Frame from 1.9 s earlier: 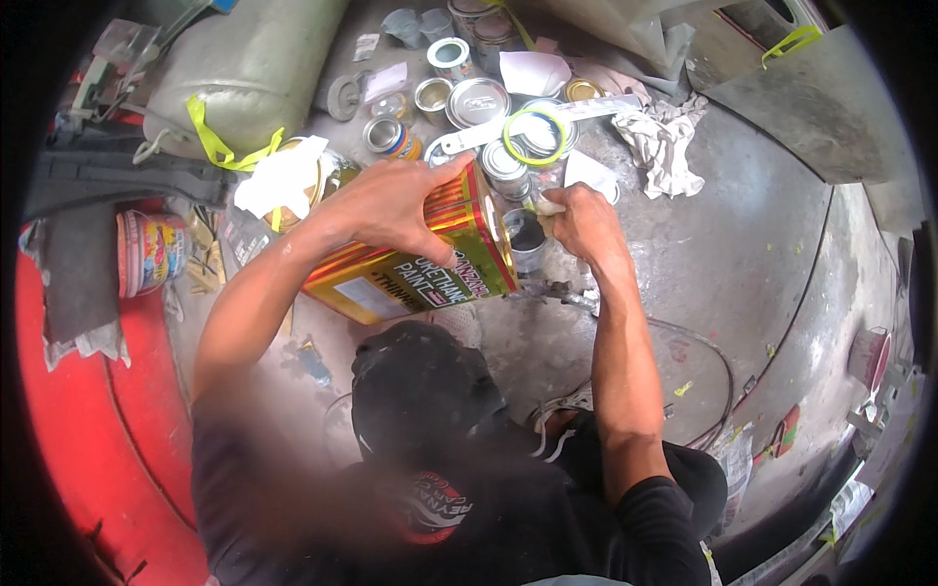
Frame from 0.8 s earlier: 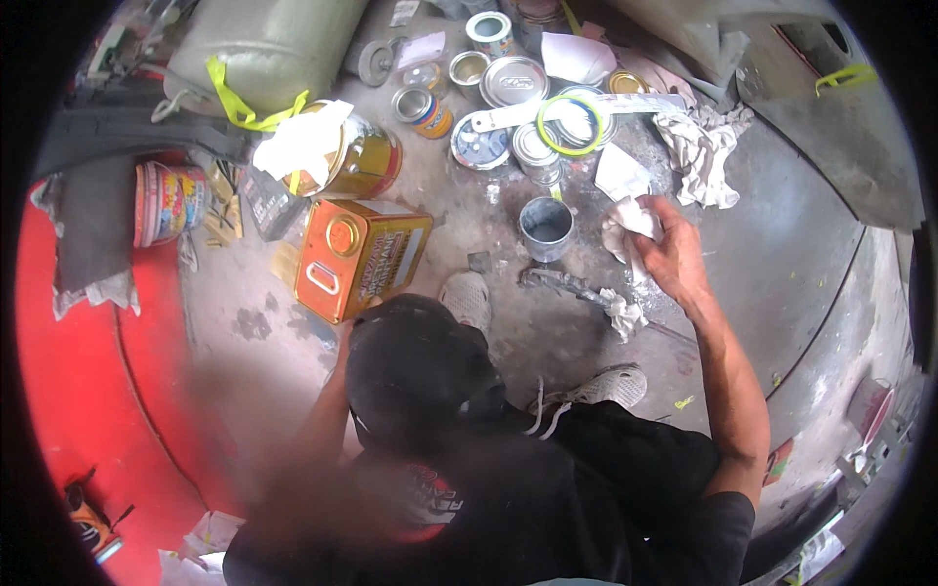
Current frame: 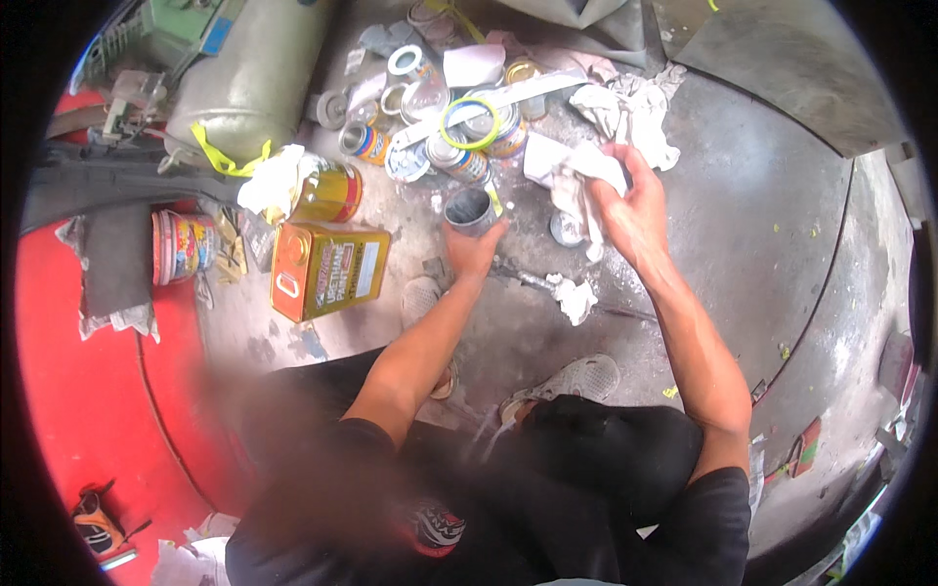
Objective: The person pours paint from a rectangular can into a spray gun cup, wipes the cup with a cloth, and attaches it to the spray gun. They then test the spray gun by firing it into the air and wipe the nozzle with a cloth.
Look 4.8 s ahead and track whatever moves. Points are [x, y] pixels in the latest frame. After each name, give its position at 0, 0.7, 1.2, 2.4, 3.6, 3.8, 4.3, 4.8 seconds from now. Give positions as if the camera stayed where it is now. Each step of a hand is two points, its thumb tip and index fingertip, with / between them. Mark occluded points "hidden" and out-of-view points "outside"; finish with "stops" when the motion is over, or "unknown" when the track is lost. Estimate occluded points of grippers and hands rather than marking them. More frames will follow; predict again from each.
metal spray gun with gray cup: [471, 215] [675, 199] [712, 273] [721, 252] [716, 239] [731, 230] [689, 160] [738, 257]
white wiping cloth: [589, 188] [717, 207] [729, 284] [818, 241] [738, 225] [769, 264] [715, 175] [708, 295]
left hand: [503, 222]/[457, 211] [666, 220]/[702, 153] [689, 270]/[737, 234] [683, 275]/[738, 220] [684, 267]/[718, 201] [713, 262]/[742, 182] [710, 192]/[696, 112] [716, 237]/[742, 219]
right hand: [603, 179]/[606, 153] [687, 265]/[706, 232] [697, 314]/[700, 292] [811, 296]/[808, 247] [748, 235]/[756, 215] [786, 256]/[797, 253] [700, 219]/[724, 174] [699, 313]/[691, 286]

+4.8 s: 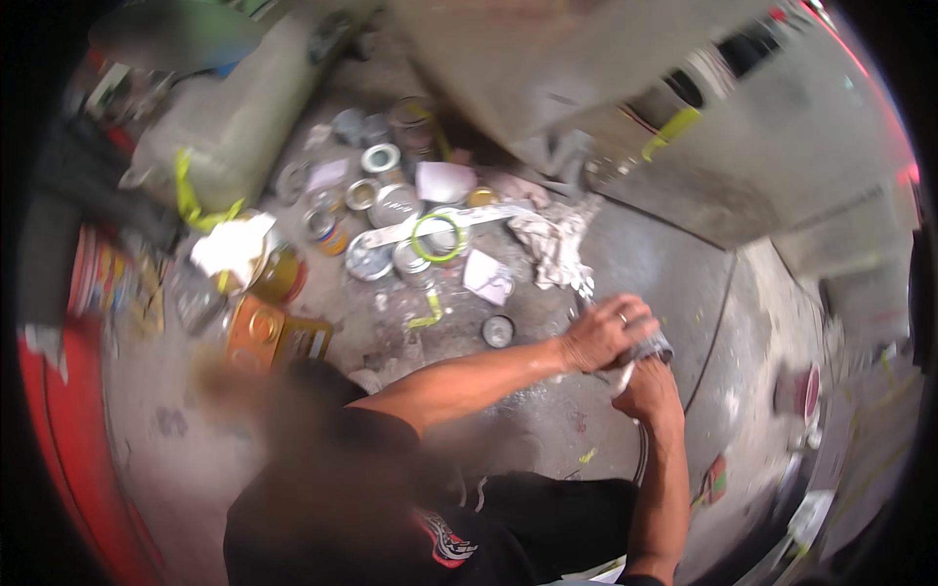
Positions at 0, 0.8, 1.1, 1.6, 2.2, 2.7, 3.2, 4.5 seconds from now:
metal spray gun with gray cup: [648, 349] [647, 355] [654, 323] [627, 290] [652, 332] [639, 332] [626, 272] [644, 269]
white wiping cloth: [626, 377] [651, 362] [662, 332] [728, 321] [672, 323] [656, 314] [693, 346] [668, 303]
left hand: [631, 337]/[652, 324] [635, 354]/[657, 329] [630, 339]/[654, 295] [614, 321]/[628, 257] [630, 345]/[653, 302] [615, 359]/[643, 309] [624, 319]/[642, 260] [655, 317]/[654, 229]
right hand: [620, 389]/[613, 372] [620, 381]/[619, 367] [632, 342]/[649, 338] [735, 313]/[724, 303] [668, 331]/[674, 310] [660, 326]/[659, 300] [689, 341]/[689, 325] [694, 295]/[680, 268]

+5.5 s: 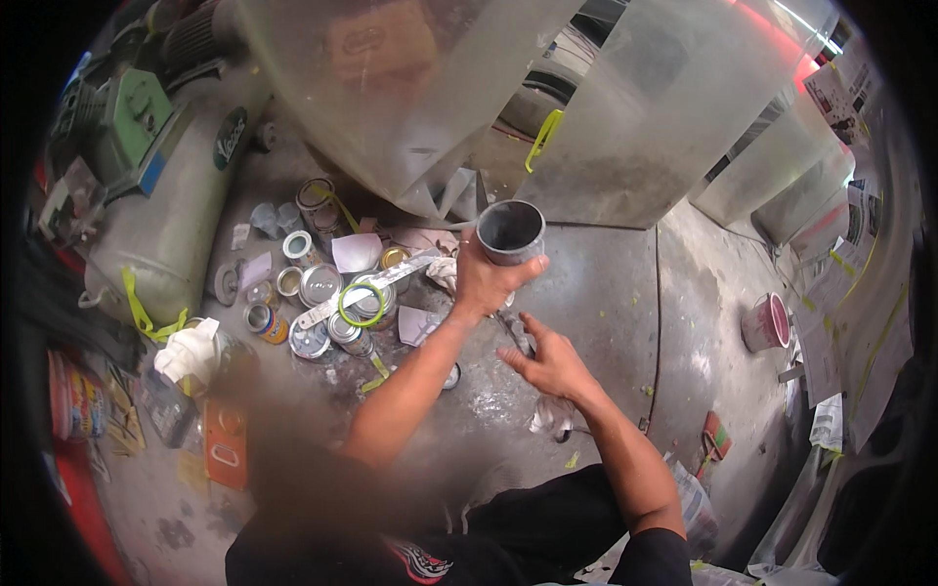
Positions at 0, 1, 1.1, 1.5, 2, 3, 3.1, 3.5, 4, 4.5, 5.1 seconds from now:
metal spray gun with gray cup: [510, 242] [701, 272] [710, 274] [703, 256] [684, 253] [679, 246] [680, 248] [668, 256] [664, 252] [699, 258] [713, 272]
white wiping cloth: [472, 249] [573, 247] [566, 256] [627, 308] [608, 312] [598, 317] [598, 317] [571, 317] [583, 321] [533, 296] [546, 313]
left hand: [545, 264]/[523, 234] [566, 233]/[564, 200] [561, 232]/[563, 214] [638, 315]/[653, 273] [627, 318]/[603, 245] [605, 291]/[622, 262] [603, 294]/[620, 268] [570, 259]/[586, 254] [580, 252]/[600, 254] [509, 256]/[529, 262] [537, 267]/[550, 278]
right hand: [502, 351]/[524, 319] [721, 340]/[667, 314] [731, 341]/[676, 321] [720, 336]/[676, 288] [677, 321]/[623, 310] [719, 322]/[643, 291] [716, 324]/[641, 295] [690, 326]/[615, 321] [677, 320]/[617, 312] [655, 273]/[637, 294] [673, 278]/[651, 299]

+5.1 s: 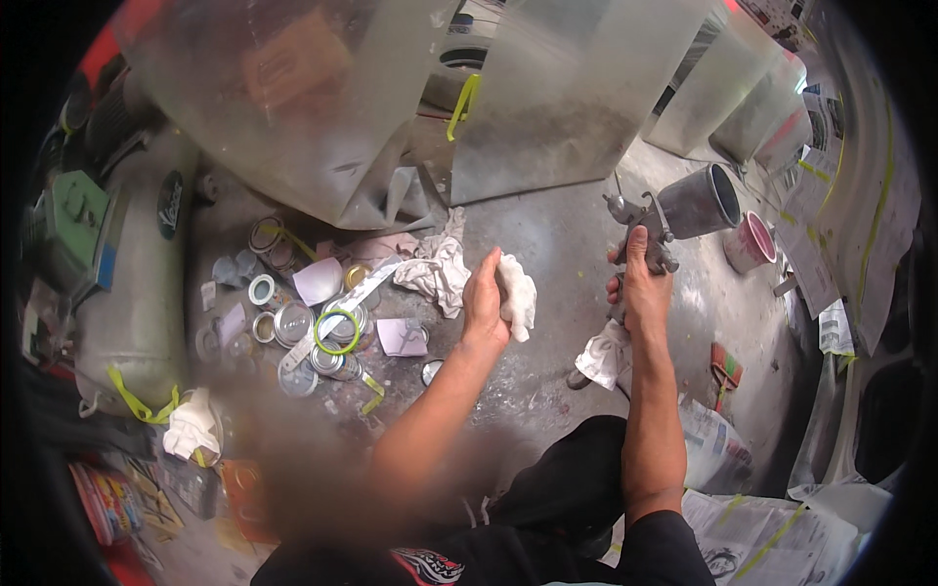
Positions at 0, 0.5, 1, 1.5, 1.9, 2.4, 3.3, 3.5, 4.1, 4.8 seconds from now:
metal spray gun with gray cup: [680, 214] [610, 197] [582, 211] [571, 201] [592, 207] [595, 202] [596, 204] [596, 202] [602, 204] [609, 206]
white wiping cloth: [516, 296] [516, 250] [484, 241] [471, 227] [496, 226] [496, 236] [499, 232] [498, 222] [502, 227] [495, 232]
left hand: [495, 252]/[511, 259] [503, 236]/[510, 221] [480, 234]/[489, 217] [481, 238]/[478, 227] [482, 236]/[501, 226] [487, 240]/[499, 230] [485, 240]/[507, 228] [483, 240]/[507, 227] [493, 241]/[514, 225] [498, 245]/[502, 230]
right hand: [638, 230]/[621, 256] [547, 285]/[555, 265] [532, 269]/[516, 295] [548, 267]/[526, 290] [586, 258]/[533, 299] [580, 265]/[539, 302] [567, 276]/[534, 305] [564, 278]/[535, 305] [572, 272]/[538, 301] [576, 276]/[545, 312]

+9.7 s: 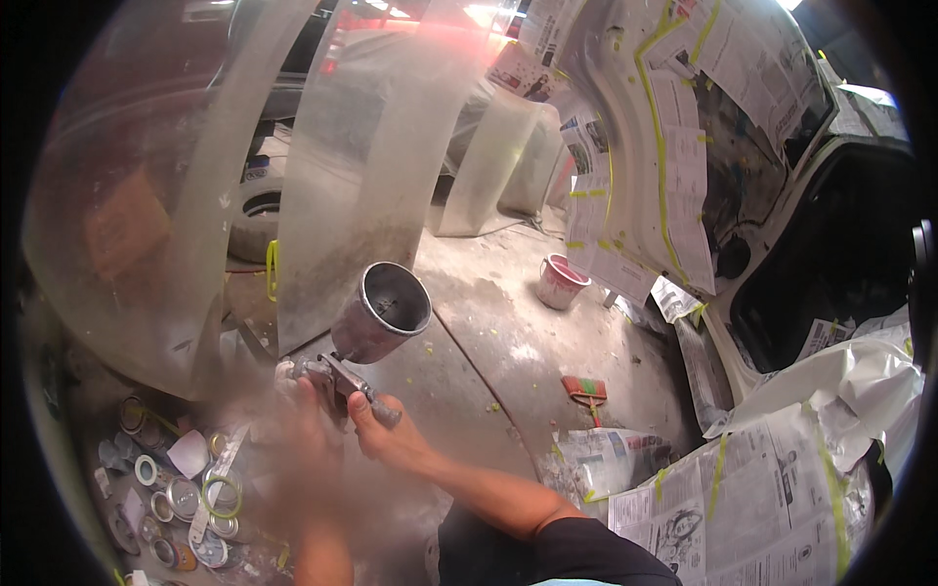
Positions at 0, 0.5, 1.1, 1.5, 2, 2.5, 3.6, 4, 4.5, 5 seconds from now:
right hand: [356, 394]/[361, 428] [353, 393]/[348, 426] [350, 393]/[345, 424] [352, 398]/[354, 425] [350, 393]/[341, 418] [356, 391]/[357, 426] [348, 400]/[340, 417] [356, 395]/[355, 428] [350, 398]/[339, 416] [348, 396]/[342, 420]

